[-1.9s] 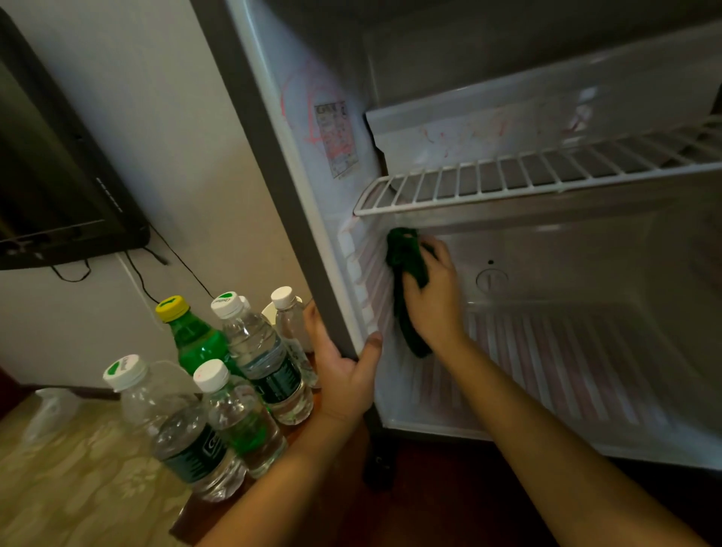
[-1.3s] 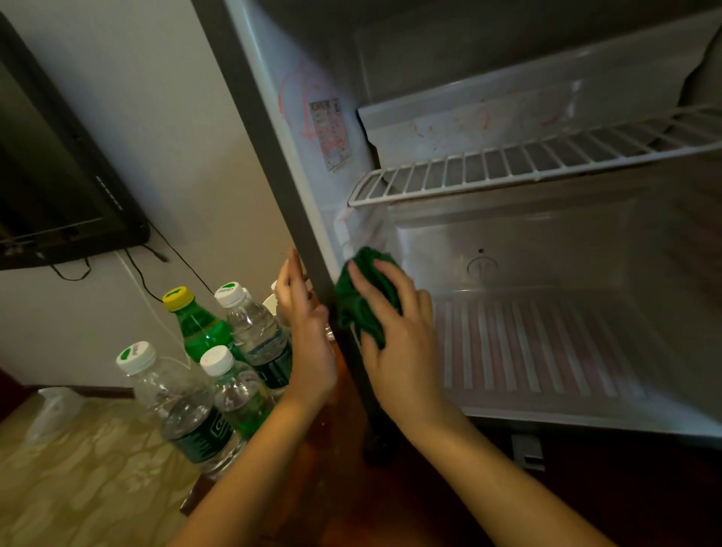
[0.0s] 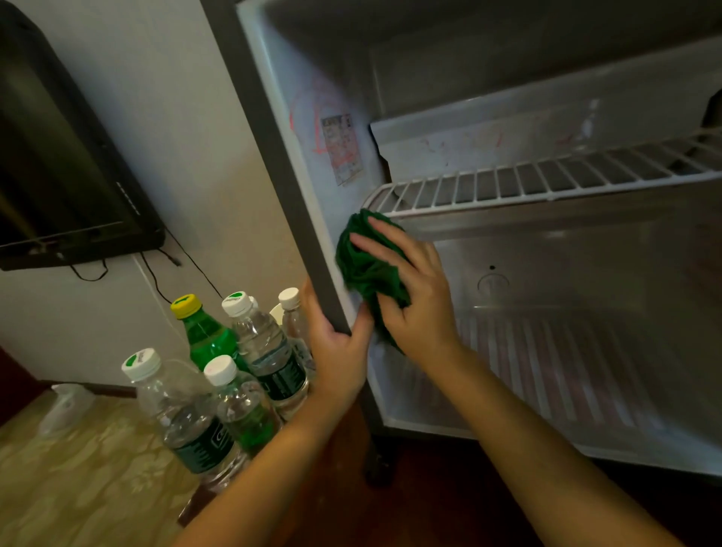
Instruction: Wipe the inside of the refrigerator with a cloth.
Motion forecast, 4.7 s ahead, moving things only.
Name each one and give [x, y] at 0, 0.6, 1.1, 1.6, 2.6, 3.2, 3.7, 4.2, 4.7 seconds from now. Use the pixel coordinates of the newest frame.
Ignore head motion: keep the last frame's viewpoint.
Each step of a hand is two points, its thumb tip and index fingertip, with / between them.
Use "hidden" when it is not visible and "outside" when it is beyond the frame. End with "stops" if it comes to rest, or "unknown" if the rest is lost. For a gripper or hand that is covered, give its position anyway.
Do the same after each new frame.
green cleaning cloth: [371, 266] [366, 287] [398, 282] [418, 305] [422, 302] [416, 304] [413, 317] [413, 381] [390, 313]
left hand: [362, 295]/[332, 267] [364, 296]/[331, 272] [372, 314]/[319, 282] [373, 315]/[324, 282] [375, 315]/[327, 278] [372, 318]/[325, 283] [371, 316]/[327, 282] [371, 316]/[326, 284] [365, 315]/[325, 285]
right hand: [377, 282]/[356, 232] [370, 297]/[348, 240] [400, 266]/[399, 258] [421, 290]/[418, 271] [421, 279]/[414, 267] [417, 285]/[413, 270] [417, 316]/[408, 279] [416, 365]/[403, 339] [387, 308]/[385, 274]

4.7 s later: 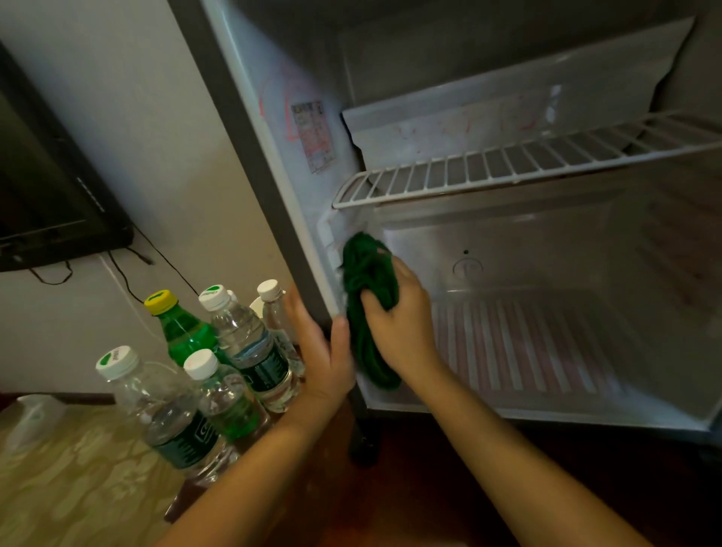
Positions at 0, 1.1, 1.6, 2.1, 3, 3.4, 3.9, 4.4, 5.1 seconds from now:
green cleaning cloth: [369, 300] [479, 385] [582, 266] [671, 235] [699, 270] [682, 253] [646, 273] [670, 283] [662, 275]
left hand: [344, 303]/[304, 275] [495, 302]/[479, 315] [625, 204]/[578, 202] [684, 201]/[685, 166] [704, 249]/[713, 217] [680, 258]/[684, 227] [667, 228]/[670, 206] [699, 234]/[709, 212] [697, 216]/[696, 200]
right hand: [366, 295]/[363, 262] [595, 386]/[601, 351] [590, 386]/[602, 344] [586, 385]/[586, 347] [588, 388]/[578, 361] [588, 382]/[577, 357] [589, 389]/[587, 344] stops

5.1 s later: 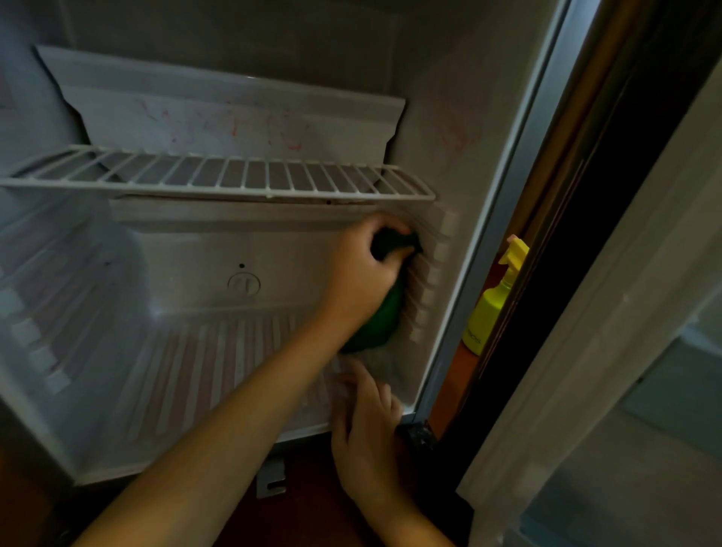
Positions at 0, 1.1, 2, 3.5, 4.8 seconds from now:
green cleaning cloth: [387, 291] [366, 306] [380, 308] [379, 314] [287, 319]
left hand: [406, 246]/[405, 233] [382, 251]/[384, 236] [398, 271]/[393, 245] [388, 249]/[379, 239] [228, 280]/[265, 280]
right hand: [341, 396]/[342, 354] [343, 394]/[337, 373] [342, 396]/[331, 371] [340, 393]/[336, 371] [329, 354]/[338, 345]

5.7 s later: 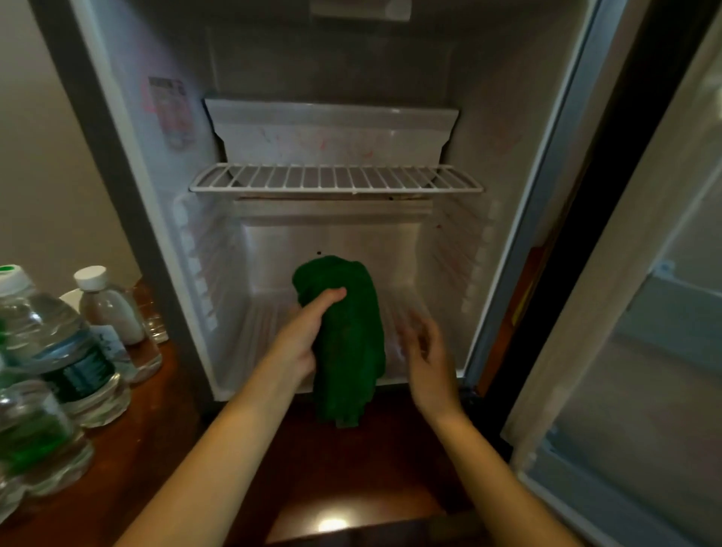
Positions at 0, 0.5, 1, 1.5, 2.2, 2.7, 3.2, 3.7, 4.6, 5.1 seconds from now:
green cleaning cloth: [344, 336] [439, 277] [418, 271] [428, 280] [449, 287] [433, 281] [422, 280] [433, 291] [431, 301] [395, 280]
left hand: [355, 288]/[352, 289] [445, 277]/[440, 256] [422, 240]/[421, 231] [439, 258]/[438, 250] [457, 284]/[451, 271] [439, 272]/[435, 251] [431, 256]/[431, 248] [439, 273]/[436, 263] [427, 280]/[435, 263] [371, 236]/[375, 247]
right hand: [404, 328]/[403, 315] [402, 351]/[394, 347] [398, 360]/[402, 318] [399, 361]/[397, 324] [399, 356]/[395, 348] [398, 356]/[395, 342] [400, 358]/[397, 331] [403, 357]/[398, 352] [402, 359]/[396, 342] [404, 358]/[398, 332]

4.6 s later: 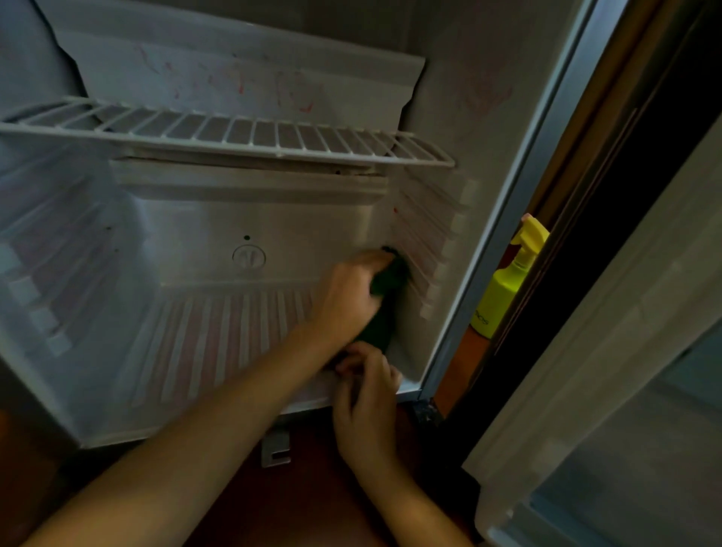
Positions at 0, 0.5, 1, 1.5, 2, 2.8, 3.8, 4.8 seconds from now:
green cleaning cloth: [385, 300] [342, 275] [362, 277] [386, 280] [318, 308] [285, 346] [394, 259] [371, 266]
left hand: [381, 275]/[391, 255] [312, 219]/[318, 233] unknown

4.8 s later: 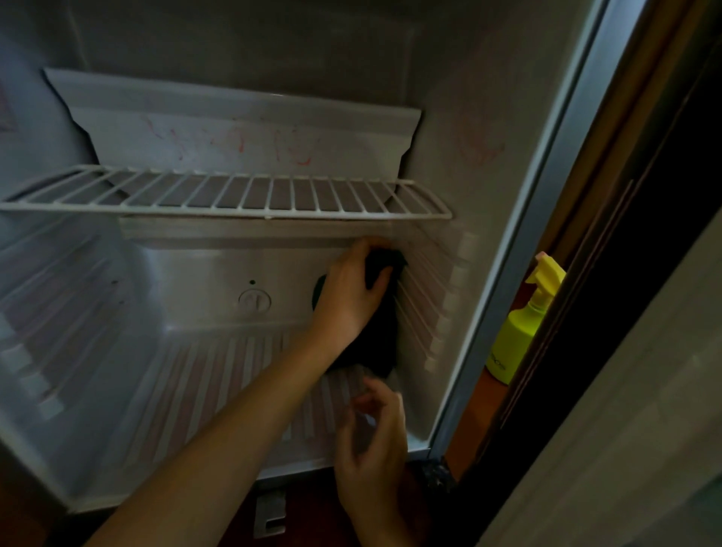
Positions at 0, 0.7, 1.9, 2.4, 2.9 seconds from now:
green cleaning cloth: [375, 314] [376, 329] [377, 328] [398, 299] [366, 353]
left hand: [388, 265]/[387, 248] [386, 252]/[393, 247] [365, 273]/[366, 280] [406, 280]/[396, 269] [352, 317]/[346, 302]

